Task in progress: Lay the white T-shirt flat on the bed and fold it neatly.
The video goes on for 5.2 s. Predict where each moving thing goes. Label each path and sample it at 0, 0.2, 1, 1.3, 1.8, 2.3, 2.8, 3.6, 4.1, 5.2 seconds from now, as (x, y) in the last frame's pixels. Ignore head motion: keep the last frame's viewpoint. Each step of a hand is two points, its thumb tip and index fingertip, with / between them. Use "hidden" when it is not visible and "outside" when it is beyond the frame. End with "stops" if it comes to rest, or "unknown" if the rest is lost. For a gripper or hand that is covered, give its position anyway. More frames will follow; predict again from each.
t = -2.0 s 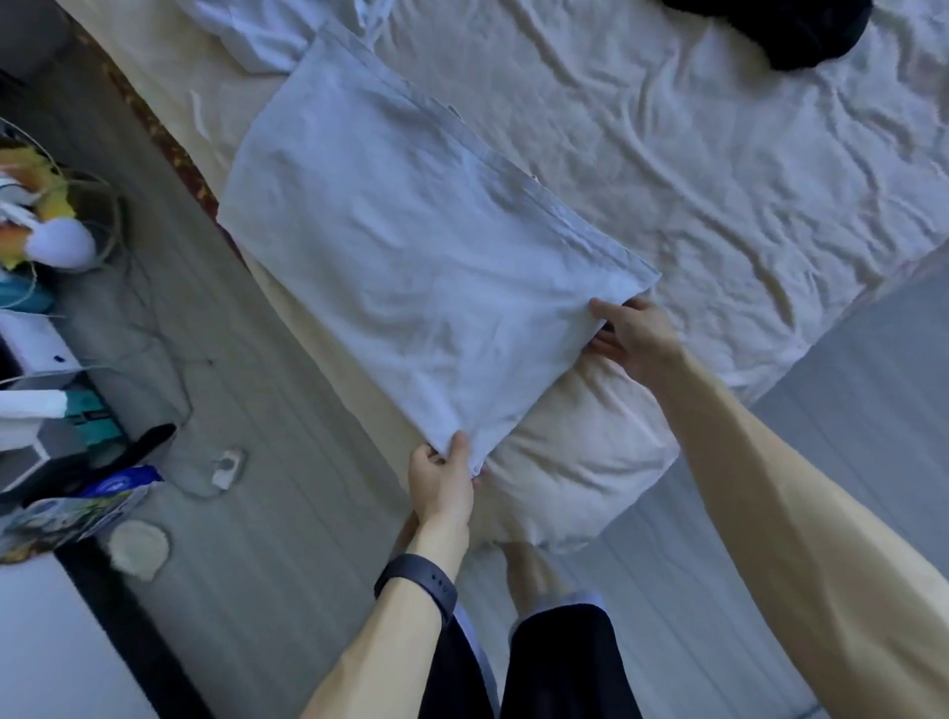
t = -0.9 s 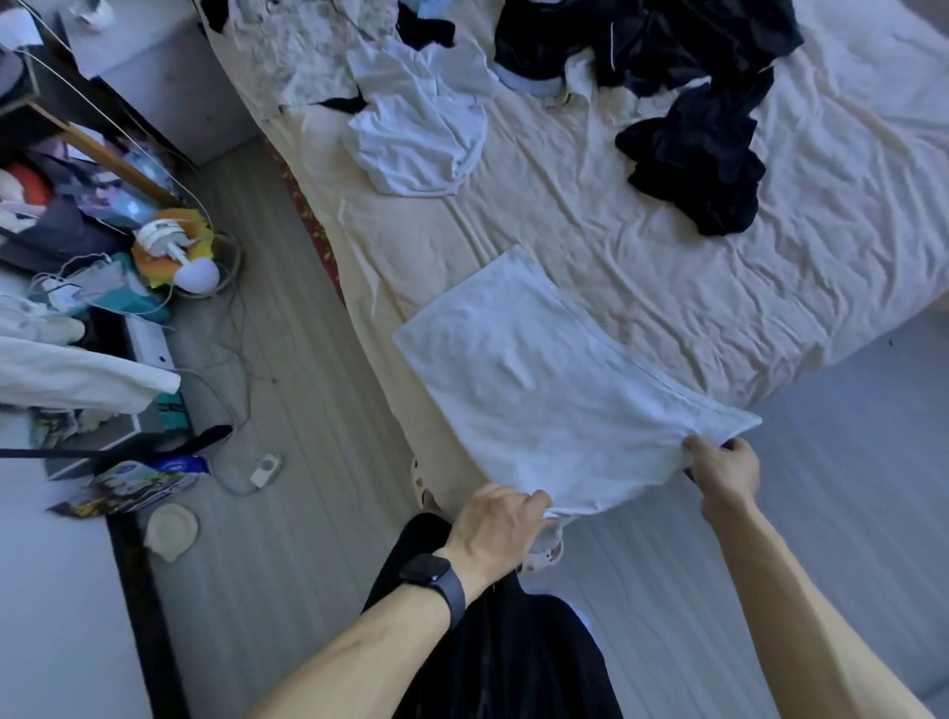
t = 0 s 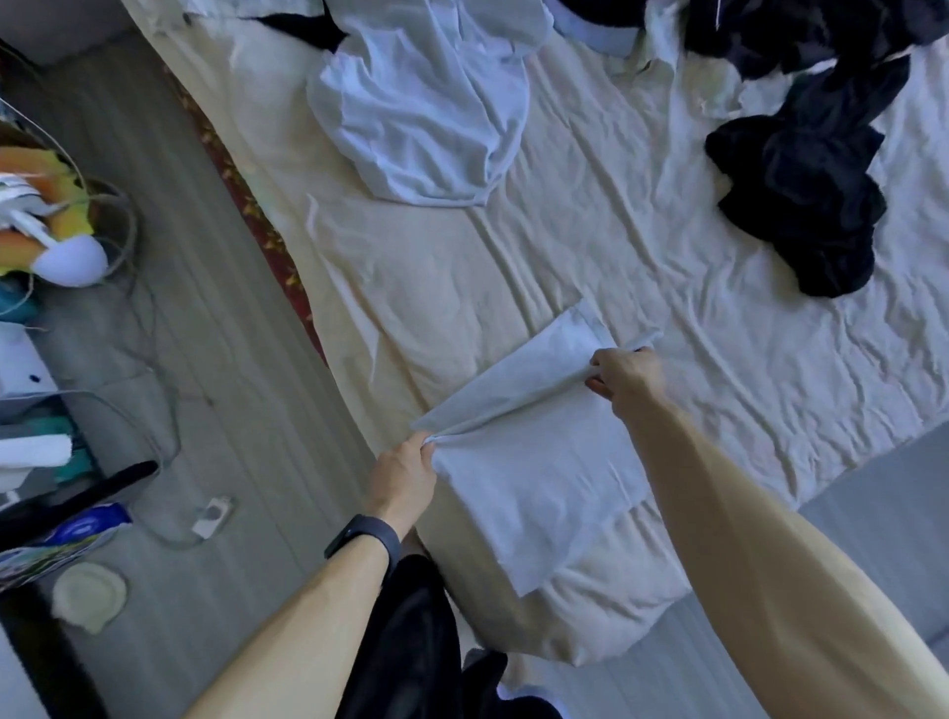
white T-shirt with dark red print: (537, 460) (531, 448) (554, 432) (553, 441) (481, 496) (394, 542) (442, 504) (477, 461) (490, 464) hidden
left hand: (426, 441)/(430, 445) (418, 420)/(415, 424) (452, 430)/(426, 427) (454, 432)/(431, 430) (369, 457)/(356, 463) (260, 490)/(278, 465) (353, 462)/(365, 438) (483, 371)/(451, 353) (480, 377)/(456, 378) unknown
right hand: (597, 363)/(613, 360) (580, 346)/(588, 343) (589, 506)/(598, 517) (538, 540)/(534, 554) (460, 605)/(453, 613) (370, 666)/(371, 665) (436, 621)/(451, 609) (557, 513)/(548, 537) (560, 531)/(539, 551) unknown

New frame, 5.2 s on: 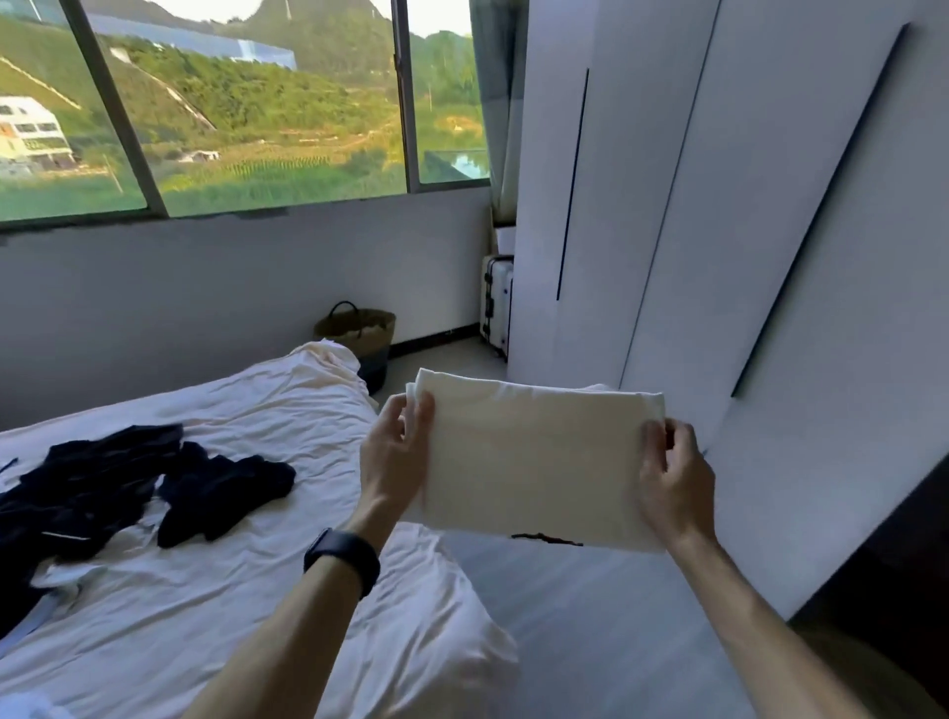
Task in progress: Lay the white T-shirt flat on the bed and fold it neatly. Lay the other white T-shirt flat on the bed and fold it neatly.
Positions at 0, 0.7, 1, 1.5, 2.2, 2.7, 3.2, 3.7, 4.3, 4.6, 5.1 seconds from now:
white T-shirt with dark red print: (537, 461) (574, 305) (521, 285) (422, 309) (399, 461) (374, 515) (375, 543) (379, 551) stops
left hand: (424, 392)/(426, 417) (493, 271)/(492, 287) (451, 266)/(450, 278) (358, 312)/(358, 327) (378, 507)/(393, 513) (363, 568)/(376, 585) (374, 600)/(389, 598) (390, 550)/(366, 563) (401, 571)/(374, 596) (418, 585)/(395, 609) (374, 537)/(353, 562)
right hand: (654, 421)/(648, 433) (656, 265)/(651, 272) (576, 243)/(568, 254) (436, 266)/(434, 275) (367, 429)/(380, 431) (338, 484)/(349, 484) (340, 512)/(352, 511) (365, 522)/(349, 522) (371, 537)/(345, 543) (376, 504)/(351, 510) (342, 429)/(314, 441)

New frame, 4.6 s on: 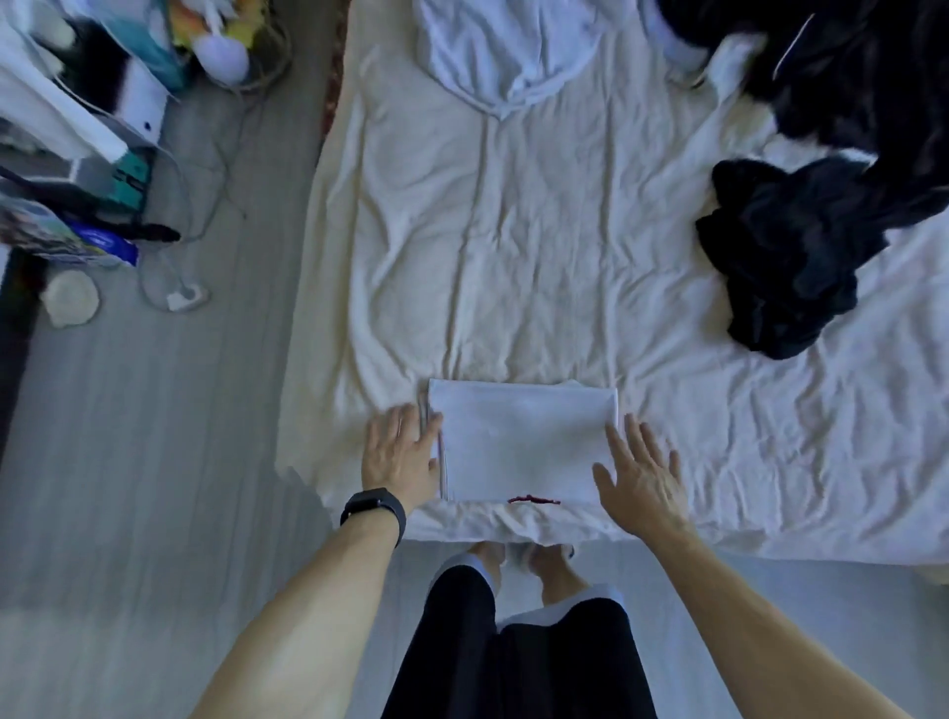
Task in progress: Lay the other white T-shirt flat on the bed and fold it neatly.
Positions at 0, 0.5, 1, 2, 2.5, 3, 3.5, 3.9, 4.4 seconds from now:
white T-shirt with three bears: (507, 45) (507, 45) (507, 45) (507, 45) (507, 45) (507, 45) (507, 45) outside outside
left hand: (433, 462)/(429, 420) (258, 384)/(263, 328) unknown
right hand: (599, 460)/(615, 416) (633, 423)/(616, 311) unknown

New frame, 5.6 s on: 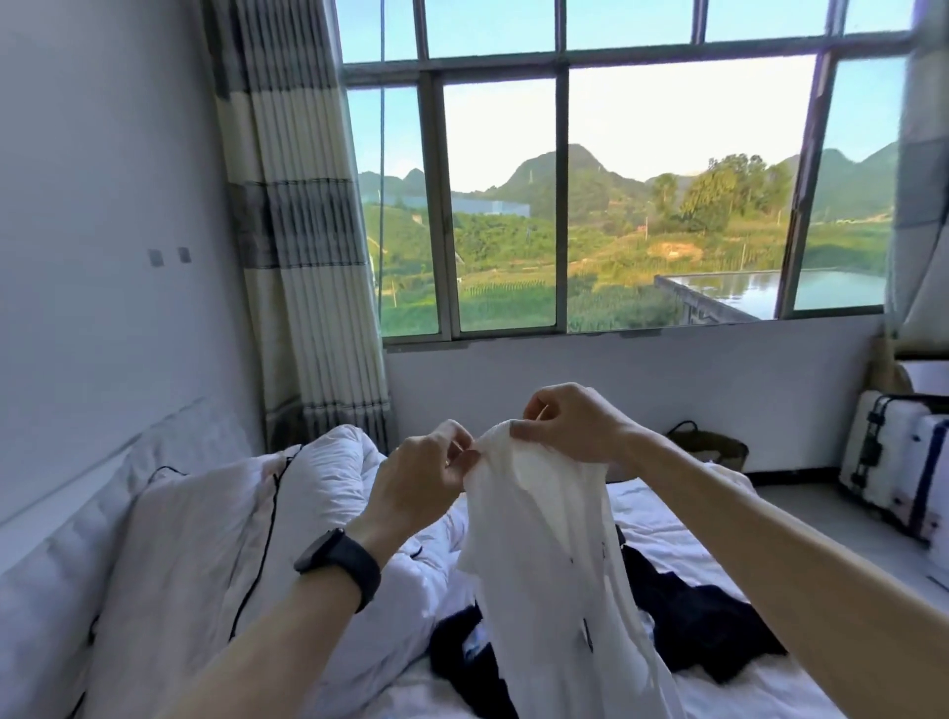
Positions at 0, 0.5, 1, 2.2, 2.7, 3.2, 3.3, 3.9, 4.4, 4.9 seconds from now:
white T-shirt with three bears: (556, 593) (541, 572) (517, 519) (497, 611) (504, 662) outside outside outside outside outside
left hand: (477, 446)/(469, 449) (554, 412)/(534, 411) (491, 329)/(457, 343) (332, 502)/(339, 505) (365, 505)/(345, 519) (371, 602)/(373, 609) (367, 628)/(373, 626) outside outside (454, 712)/outside
right hand: (510, 422)/(524, 429) (535, 391)/(553, 399) (585, 492)/(601, 493) (593, 459)/(603, 472) (675, 500)/(679, 519) (795, 656)/(837, 676) (821, 695)/(864, 718) outside outside outside

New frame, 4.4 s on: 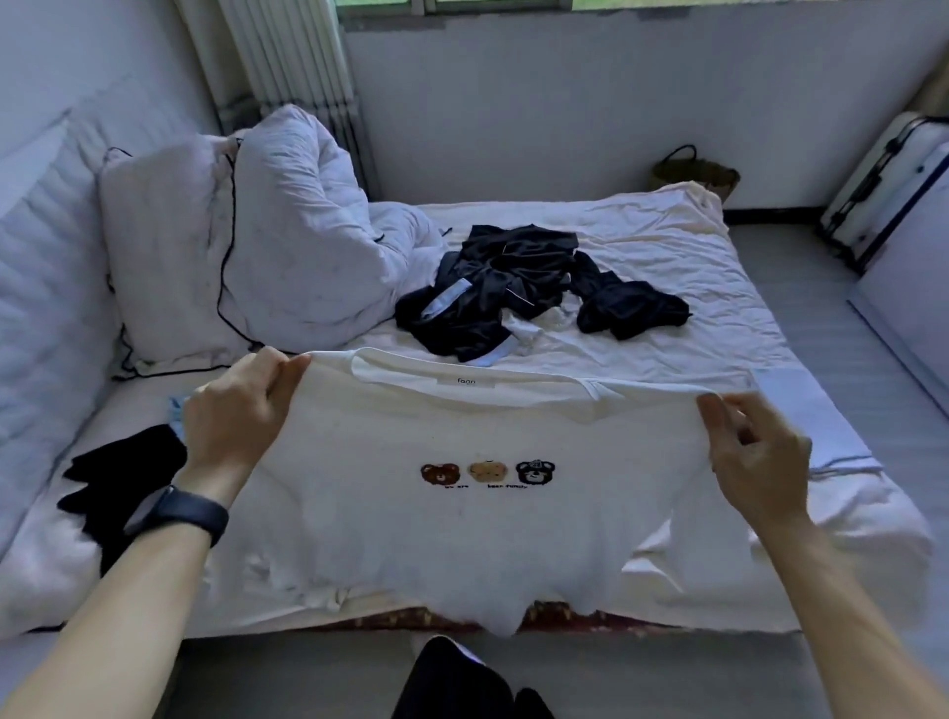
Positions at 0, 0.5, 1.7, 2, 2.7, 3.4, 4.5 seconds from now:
white T-shirt with three bears: (474, 497) (460, 426) (474, 460) (477, 468) (484, 477) (479, 476) (492, 439)
left hand: (300, 357)/(274, 377) (386, 314)/(368, 329) (385, 546)/(380, 553) (349, 562)/(341, 559) (349, 602)/(347, 609) (467, 550)/(451, 523) (554, 419)/(543, 412)
right hand: (713, 397)/(711, 414) (585, 333)/(590, 347) (586, 563)/(592, 580) (623, 561)/(625, 575) (622, 632)/(619, 637) (580, 565)/(597, 552) (615, 414)/(621, 410)

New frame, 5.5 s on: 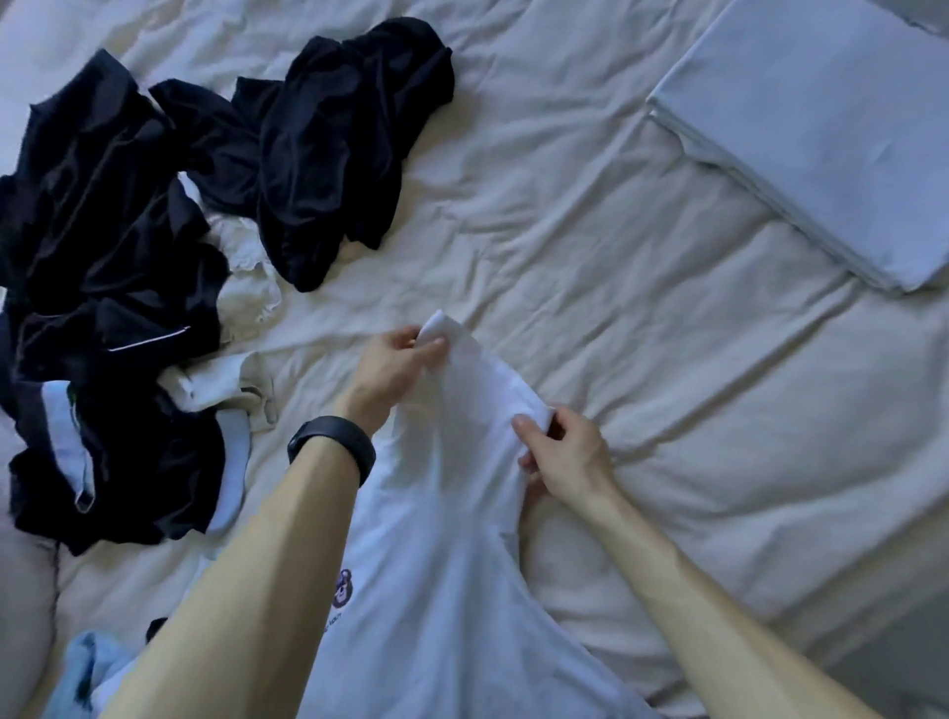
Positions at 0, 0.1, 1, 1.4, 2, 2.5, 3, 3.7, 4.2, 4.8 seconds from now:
white T-shirt with three bears: (430, 615) (412, 620) (411, 626) (423, 608) (427, 604) (447, 618) (421, 661) outside (393, 715) (403, 713)
left hand: (444, 344)/(448, 346) (442, 330)/(446, 321) (463, 365)/(453, 368) (471, 323)/(455, 336) (470, 316)/(479, 308) (507, 300)/(508, 280) (471, 339)/(473, 333) (351, 539)/(321, 508) (393, 430)/(396, 442) (392, 447)/(377, 449)
right hand: (516, 418)/(529, 435) (534, 426)/(537, 421) (563, 467)/(562, 458) (585, 423)/(579, 416) (565, 404)/(597, 409) (598, 411)/(608, 432) (575, 445)/(585, 442) (469, 598)/(480, 608) (509, 553)/(512, 564) (466, 572)/(482, 582)

